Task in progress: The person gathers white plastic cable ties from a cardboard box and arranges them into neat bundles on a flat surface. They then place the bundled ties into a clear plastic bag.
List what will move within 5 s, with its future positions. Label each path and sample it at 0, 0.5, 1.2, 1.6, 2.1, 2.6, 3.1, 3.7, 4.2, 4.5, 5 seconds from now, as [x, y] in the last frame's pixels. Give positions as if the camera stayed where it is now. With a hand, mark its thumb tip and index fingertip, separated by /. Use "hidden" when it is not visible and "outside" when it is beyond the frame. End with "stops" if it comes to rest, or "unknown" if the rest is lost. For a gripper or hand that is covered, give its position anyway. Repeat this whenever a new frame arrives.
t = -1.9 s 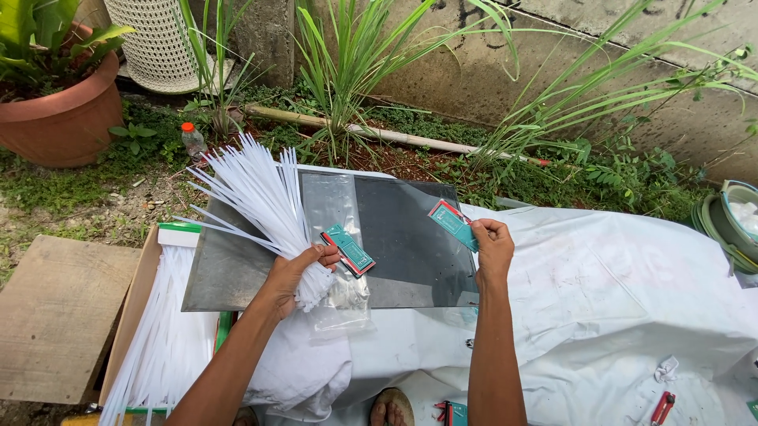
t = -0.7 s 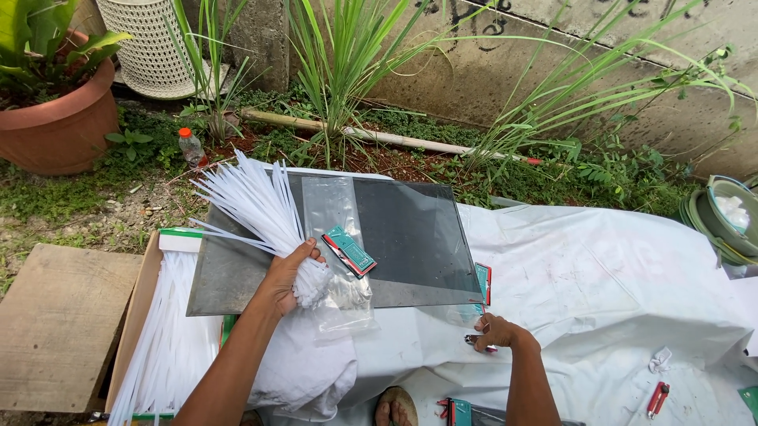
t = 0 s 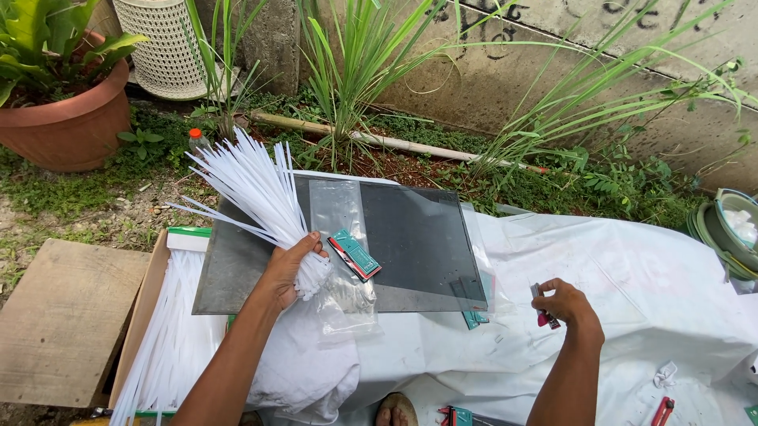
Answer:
large bundle of white cable ties: [270, 207] [271, 201] [339, 182] [309, 183] [307, 195] [324, 195] [327, 194] [326, 206] [328, 203] [319, 203] [278, 173]
small metal and pink stapler: [542, 308] [361, 240] [365, 243] stops
single white cable tie: hidden hidden hidden hidden hidden hidden hidden hidden hidden [375, 182] [375, 87]
left hand: [320, 233]/[318, 238] [321, 232]/[317, 239] [332, 244]/[325, 243] [333, 248]/[312, 222] [329, 245]/[302, 202] [335, 249]/[314, 206] [332, 249]/[319, 239] [319, 247]/[315, 240] [321, 243]/[317, 230] [316, 241]/[314, 232] [324, 216]/[323, 216]
right hand: [533, 309]/[542, 292] [357, 249]/[356, 232] [302, 227]/[324, 205] [287, 218]/[305, 199] [283, 226]/[300, 197] [295, 215]/[303, 201] [296, 219]/[303, 207] [385, 195]/[354, 153] [428, 147]/[399, 124] [397, 153]/[406, 126] [425, 155]/[448, 130]

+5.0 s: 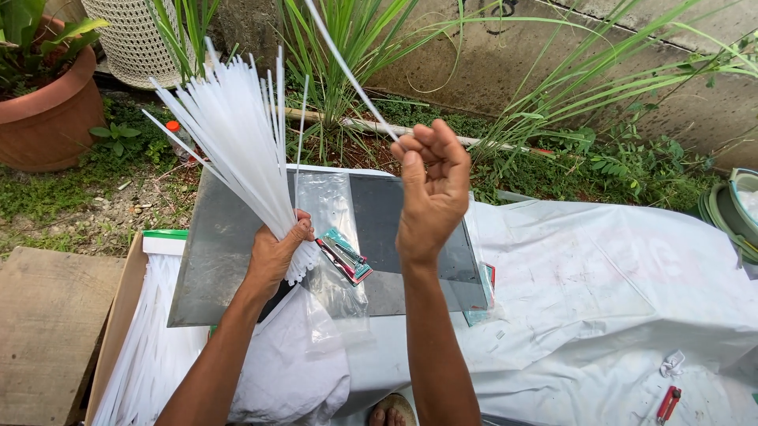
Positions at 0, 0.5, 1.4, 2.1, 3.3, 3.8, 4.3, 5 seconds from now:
large bundle of white cable ties: [255, 172] [216, 173] [442, 157] [466, 159] [453, 168] [446, 178] [452, 180] [452, 186]
clear plastic bag: [330, 260] [330, 260] [330, 260] [330, 260] [334, 259] [329, 252] [314, 251] [300, 247]
teal and red label card: [345, 257] [345, 257] [345, 257] [355, 265] [389, 254] stops
small metal and pink stapler: [343, 254] [343, 254] [343, 254] [354, 262] [398, 264] stops
left hand: [308, 218]/[307, 217] [288, 209]/[292, 210] [348, 254]/[316, 206] [336, 257]/[346, 246] [328, 272]/[323, 234] [310, 250]/[297, 222] [291, 247]/[280, 218] [313, 258]/[307, 230]
right hand: [411, 151]/[438, 122] [300, 231]/[281, 207] [391, 171]/[396, 168] [413, 177]/[420, 173] [412, 184]/[416, 178] [407, 190]/[413, 183] [418, 187]/[422, 183] [420, 188]/[426, 185]

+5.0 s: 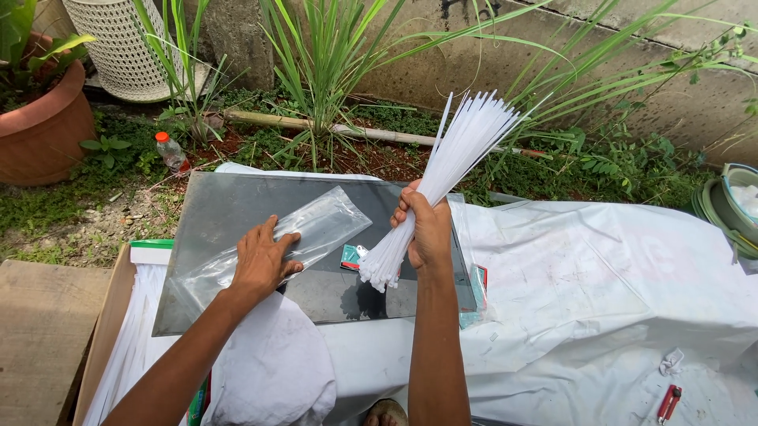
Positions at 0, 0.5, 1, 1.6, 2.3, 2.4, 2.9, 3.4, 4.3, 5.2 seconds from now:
large bundle of white cable ties: [434, 187] [403, 208] [384, 196] [476, 183] [459, 170] [449, 172] [417, 180] [408, 192] [333, 246] [332, 245]
clear plastic bag: [275, 251] [278, 259] [284, 262] [289, 278] [304, 269] [304, 269] [300, 285] [270, 277] [247, 280] [261, 288]
left hand: [302, 263]/[296, 236] [280, 237]/[283, 237] [318, 210]/[316, 194] [316, 202]/[318, 219] [324, 225]/[336, 191] [324, 224]/[338, 191] [339, 226]/[348, 217] [288, 186]/[305, 170] [266, 177]/[265, 175] [274, 190]/[270, 192]
right hand: [402, 191]/[408, 188] [378, 204]/[383, 202] [351, 205]/[361, 203] [462, 171]/[467, 172] [463, 147]/[461, 155] [453, 150]/[453, 156] [418, 155]/[421, 164] [384, 189]/[388, 188] [319, 250]/[335, 233] [340, 220]/[346, 222]

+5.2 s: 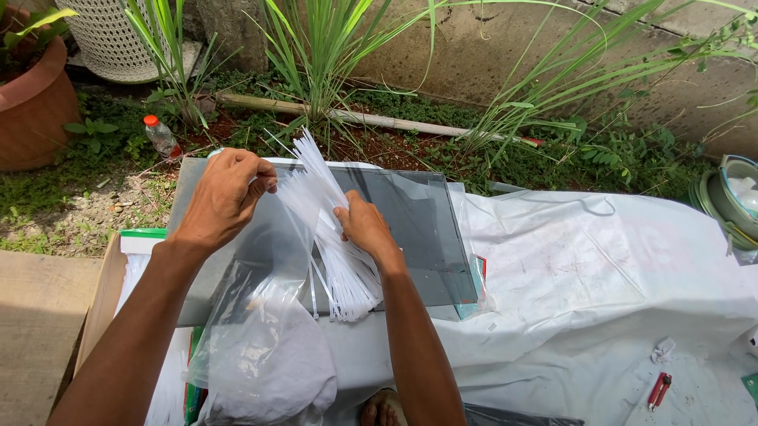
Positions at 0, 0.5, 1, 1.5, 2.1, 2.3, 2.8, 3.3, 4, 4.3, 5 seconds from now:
large bundle of white cable ties: [332, 237] [348, 278] stops
small bundle of white cable ties: hidden [387, 157] [388, 160] [454, 156] [419, 155] [423, 137] [406, 134] [404, 143] [398, 142] [379, 159] [313, 236]
clear plastic bag: [258, 282] [260, 299] [264, 315] [267, 317] [263, 315] [265, 315] [275, 309] [289, 294] [298, 281] [306, 270] [311, 233]
left hand: [270, 179]/[266, 181] [281, 192]/[273, 194] [327, 247]/[326, 246] [322, 247]/[324, 246] [328, 241]/[322, 245] [335, 240]/[325, 243] [347, 242]/[344, 242] [348, 217]/[346, 222] [345, 204]/[348, 206] [333, 179]/[335, 182] [319, 146]/[319, 148]
right hand: [338, 210]/[345, 212] [373, 168]/[366, 173] [373, 176]/[366, 179] [439, 160]/[427, 157] [426, 133]/[415, 135] [419, 126]/[408, 128] [392, 125]/[388, 129] [392, 136]/[382, 145] [381, 151]/[372, 168] [356, 175]/[347, 189] [325, 192]/[320, 144]

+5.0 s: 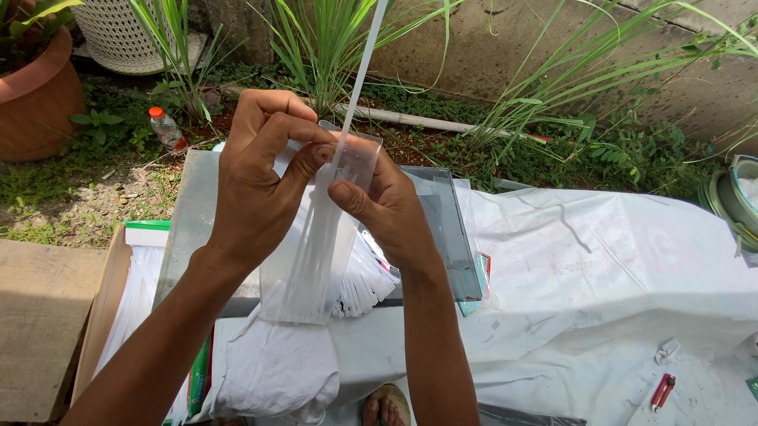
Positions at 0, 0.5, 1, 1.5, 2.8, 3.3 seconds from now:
small bundle of white cable ties: [320, 231] [321, 220] [322, 224] [308, 223] [267, 176] [273, 187]
clear plastic bag: [317, 227] [313, 208] [309, 203] [307, 200] [240, 140] [247, 153]
left hand: [328, 139]/[328, 141] [319, 134]/[319, 135] [312, 138]/[315, 138] [323, 139]/[316, 144] [231, 148]/[234, 148] [239, 158]/[240, 157]
right hand: [332, 186]/[328, 137] [352, 178]/[373, 102] [342, 169]/[361, 122] [324, 165]/[344, 108] [330, 231]/[339, 215] [342, 210]/[346, 204]

